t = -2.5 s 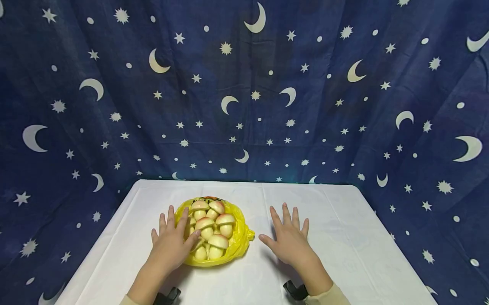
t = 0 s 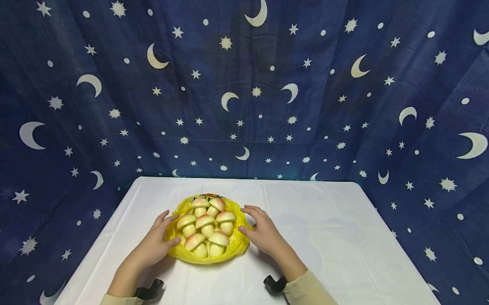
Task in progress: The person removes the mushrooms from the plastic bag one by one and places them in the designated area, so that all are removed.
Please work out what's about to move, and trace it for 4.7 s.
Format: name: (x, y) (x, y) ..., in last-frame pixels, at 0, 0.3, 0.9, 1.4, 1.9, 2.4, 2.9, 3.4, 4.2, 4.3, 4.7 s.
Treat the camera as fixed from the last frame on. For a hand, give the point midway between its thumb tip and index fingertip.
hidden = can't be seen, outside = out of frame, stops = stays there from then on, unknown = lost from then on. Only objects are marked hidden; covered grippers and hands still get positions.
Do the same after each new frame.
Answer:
right hand: (241, 219) (238, 218) (236, 215) (231, 215) (230, 217) (227, 219) (226, 219) stops

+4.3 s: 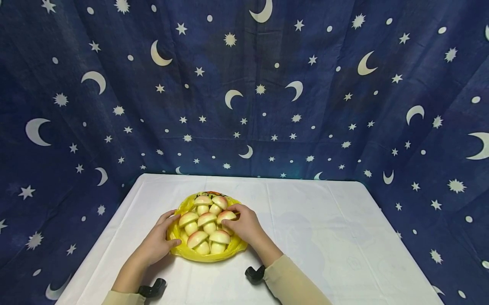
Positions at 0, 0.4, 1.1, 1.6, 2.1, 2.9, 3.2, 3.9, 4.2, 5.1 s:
red-capped cream mushroom: (227, 220) (227, 221) (229, 218) (236, 212) (246, 204) (265, 201) (269, 202) (275, 204) stops
right hand: (225, 217) (226, 217) (229, 213) (236, 207) (246, 199) (266, 196) (269, 197) (276, 199) (278, 199) (280, 198)

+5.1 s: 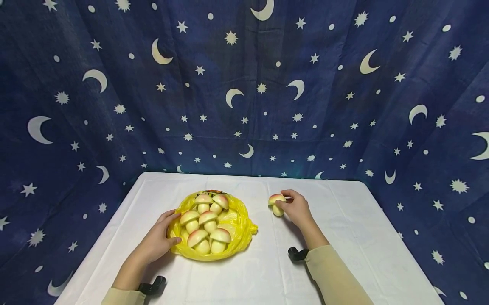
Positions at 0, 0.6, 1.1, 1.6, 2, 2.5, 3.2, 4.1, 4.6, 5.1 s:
right hand: (281, 197) (282, 196) (277, 193) (266, 195) (252, 201) (239, 212) (226, 226) (221, 236) (220, 236) (222, 233)

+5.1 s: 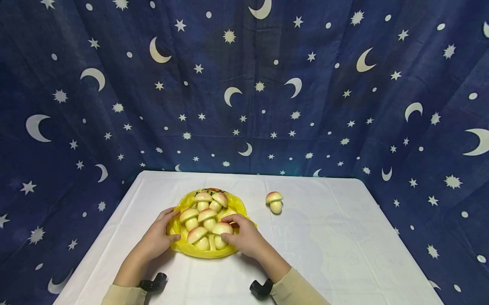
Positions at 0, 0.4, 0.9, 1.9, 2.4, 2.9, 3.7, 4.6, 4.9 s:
red-capped cream mushroom: (222, 234) (223, 232) (229, 227) (249, 216) (267, 206) (283, 202) (295, 201) stops
right hand: (221, 230) (225, 227) (229, 223) (250, 212) (269, 202) (285, 197) (297, 197) stops

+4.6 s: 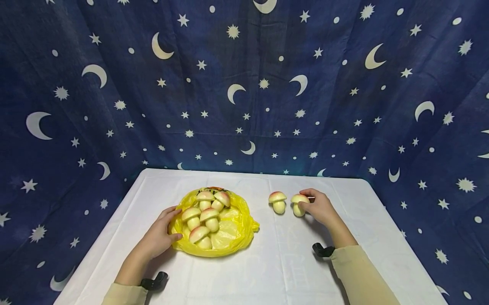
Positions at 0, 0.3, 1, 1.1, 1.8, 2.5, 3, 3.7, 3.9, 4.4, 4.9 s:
right hand: (302, 199) (300, 198) (300, 196) (300, 196) (299, 196) (299, 195) (301, 195) (306, 191) (306, 189) (301, 187) (287, 190)

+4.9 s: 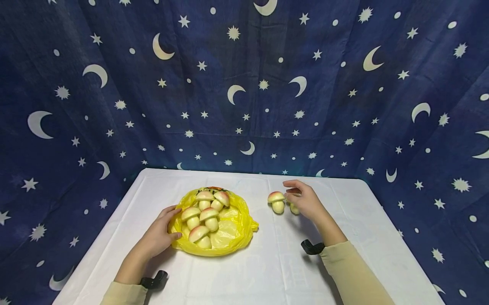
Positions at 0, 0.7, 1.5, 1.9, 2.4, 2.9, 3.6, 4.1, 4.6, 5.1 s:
right hand: (286, 190) (263, 194) (245, 199) (236, 201) (233, 199) (229, 198) (223, 200) (223, 199) (224, 199) (227, 200)

